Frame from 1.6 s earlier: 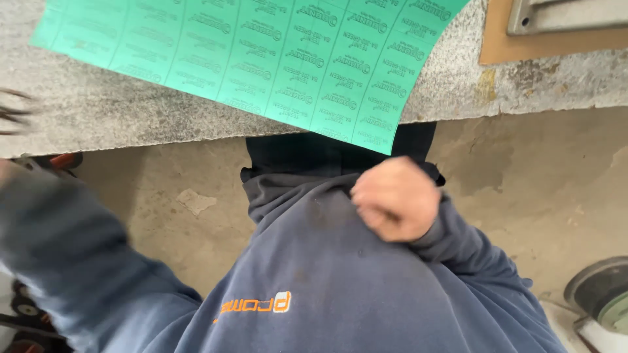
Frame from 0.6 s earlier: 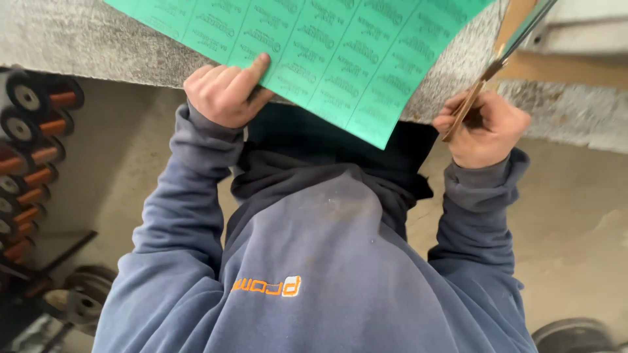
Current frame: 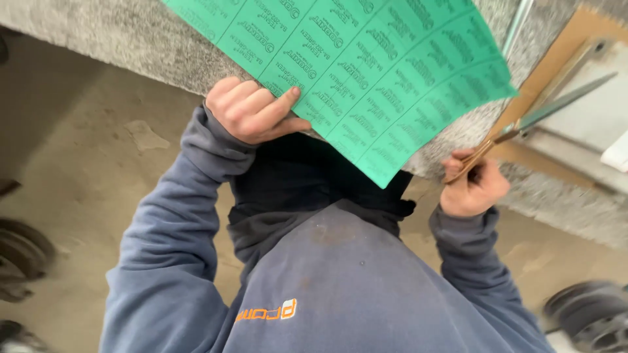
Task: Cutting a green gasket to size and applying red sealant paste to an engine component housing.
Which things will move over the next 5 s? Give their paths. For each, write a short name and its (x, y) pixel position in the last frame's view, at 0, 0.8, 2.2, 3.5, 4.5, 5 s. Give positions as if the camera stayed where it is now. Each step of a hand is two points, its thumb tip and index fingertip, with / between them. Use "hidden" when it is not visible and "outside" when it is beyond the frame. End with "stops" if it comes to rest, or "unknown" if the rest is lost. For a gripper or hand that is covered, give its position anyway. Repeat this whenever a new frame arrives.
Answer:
brass-handled scissors: (510, 131) (475, 118) (369, 183) (373, 180) stops
large green gasket sheet: (358, 64) (300, 66) (310, 105) (318, 122) stops
left hand: (309, 115)/(293, 86) (316, 105)/(326, 106) (361, 144)/(361, 140) (377, 153)/(378, 151) stops
right hand: (459, 154)/(462, 154) (451, 119)/(464, 118) (359, 221)/(353, 206) (364, 216)/(356, 201) (358, 214)/(356, 203) (356, 212)/(357, 205)

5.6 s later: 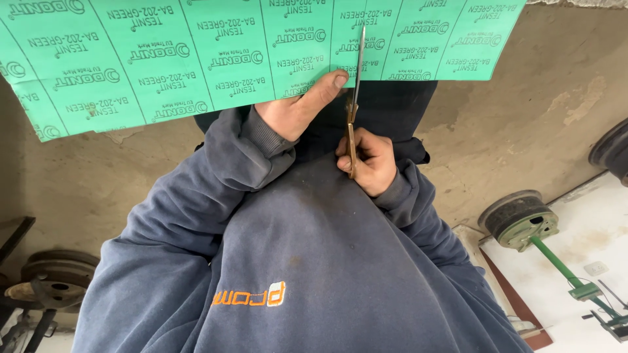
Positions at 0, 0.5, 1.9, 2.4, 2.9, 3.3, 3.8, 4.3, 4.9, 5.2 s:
brass-handled scissors: (353, 108) (355, 108) (364, 97) (363, 91) (365, 88) (372, 85) (373, 86) (368, 104) outside (451, 0)
large green gasket sheet: (255, 49) (252, 50) (257, 36) (260, 34) (267, 32) (271, 31) (273, 30) (268, 32) (230, 12) (198, 3)
left hand: (341, 78)/(343, 68) (342, 93)/(346, 90) (346, 114)/(352, 108) (346, 116)/(351, 112) (348, 124)/(353, 113) (351, 131)/(359, 123) (351, 131)/(359, 121) (347, 129)/(354, 116) (153, 72)/(157, 21) (157, 171)/(191, 95)
right hand: (336, 161)/(345, 154) (340, 162)/(345, 153) (352, 152)/(348, 141) (346, 149)/(346, 140) (352, 148)/(348, 140) (359, 147)/(352, 137) (356, 147)/(354, 139) (365, 161)/(355, 152) (513, 103)/(567, 35) (379, 90)/(399, 63)

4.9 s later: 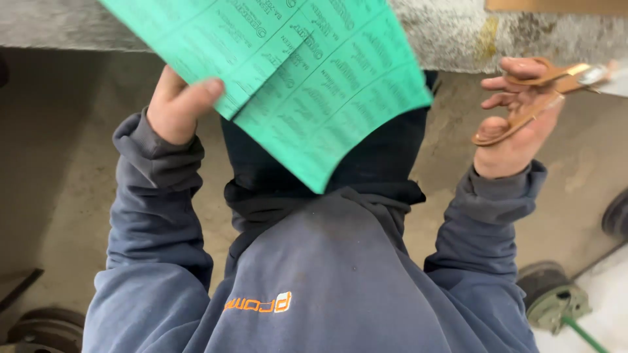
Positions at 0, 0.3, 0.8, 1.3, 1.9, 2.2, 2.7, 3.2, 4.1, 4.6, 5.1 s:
brass-handled scissors: (579, 80) (438, 53) (407, 54) (363, 178) (350, 140) (351, 140) (352, 139) stops
large green gasket sheet: (285, 59) (258, 55) (269, 44) (260, 67) (301, 78) stops
left hand: (226, 96)/(231, 64) (219, 169)/(242, 119) (285, 159)/(297, 142) (305, 131)/(316, 124) (330, 112)/(334, 107) (334, 113)/(340, 117) stops
right hand: (489, 115)/(517, 75) (391, 112)/(402, 97) (374, 102)/(379, 104) (367, 218)/(370, 205) (351, 182)/(352, 176) (353, 183)/(353, 176) (353, 183)/(354, 176) stops

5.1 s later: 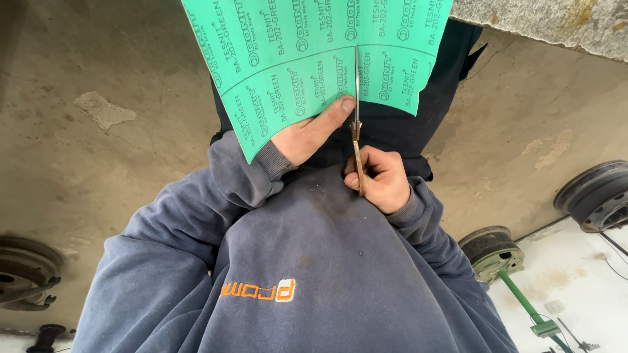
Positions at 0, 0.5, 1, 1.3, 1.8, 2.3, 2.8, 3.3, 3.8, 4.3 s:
brass-handled scissors: (356, 126) (355, 124) (358, 122) (358, 121) (358, 122) (363, 131) (359, 105) stops
large green gasket sheet: (316, 47) (312, 52) (314, 55) (315, 53) (325, 50) (324, 49) (327, 40) stops
left hand: (349, 101)/(354, 108) (347, 113)/(353, 117) (344, 110)/(351, 113) (343, 111)/(351, 114) (320, 104)/(325, 110) (322, 105)/(326, 113) (321, 116)/(332, 119) (319, 118)/(325, 123) (321, 119)/(327, 127) (323, 122)/(331, 127)
right hand: (345, 177)/(351, 173) (348, 176)/(351, 169) (347, 175)/(353, 172) (346, 175)/(352, 171) (346, 174)/(352, 171) (376, 187)/(362, 186) (352, 158)/(339, 142) (348, 159)/(338, 142) (348, 161)/(347, 159) (346, 163)/(351, 164)

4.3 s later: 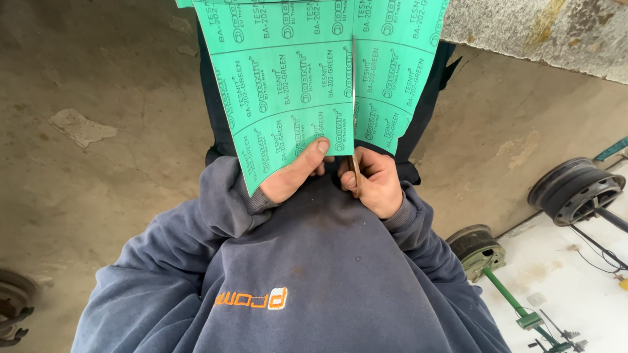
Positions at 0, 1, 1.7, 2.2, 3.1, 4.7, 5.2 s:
brass-handled scissors: (354, 120) (358, 112) (374, 116) (384, 114) (384, 117) outside outside
large green gasket sheet: (319, 64) (322, 45) (347, 48) (354, 63) (347, 68) outside outside
small green gasket piece: hidden hidden hidden hidden hidden (242, 79) (188, 133)
left hand: (323, 142)/(330, 146) (328, 149)/(332, 153) (345, 158)/(356, 154) (353, 160)/(363, 146) (351, 160)/(363, 149) (273, 126)/(286, 121) (238, 159)/(253, 150)
right hand: (346, 177)/(349, 177) (348, 168)/(342, 165) (373, 167)/(360, 164) (389, 164)/(374, 162) (380, 169)/(371, 165) outside unknown

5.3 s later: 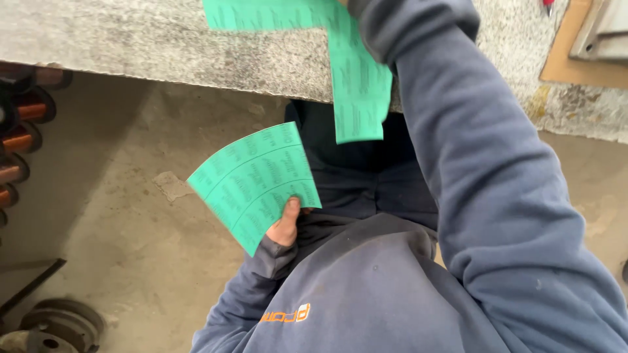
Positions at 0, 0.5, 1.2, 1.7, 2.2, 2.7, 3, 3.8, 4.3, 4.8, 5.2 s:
brass-handled scissors: (384, 6) outside (472, 36) (466, 63) (517, 72) (524, 80) (514, 117) (521, 79) (547, 93) (553, 84) (521, 81)
small green gasket piece: (257, 181) (274, 153) outside outside (443, 10) outside (456, 11) outside outside outside outside
left hand: (293, 199)/(304, 196) (312, 160)/(307, 137) outside outside (408, 71)/(429, 43) (433, 58)/(441, 34) (439, 57)/(434, 41) outside outside outside outside

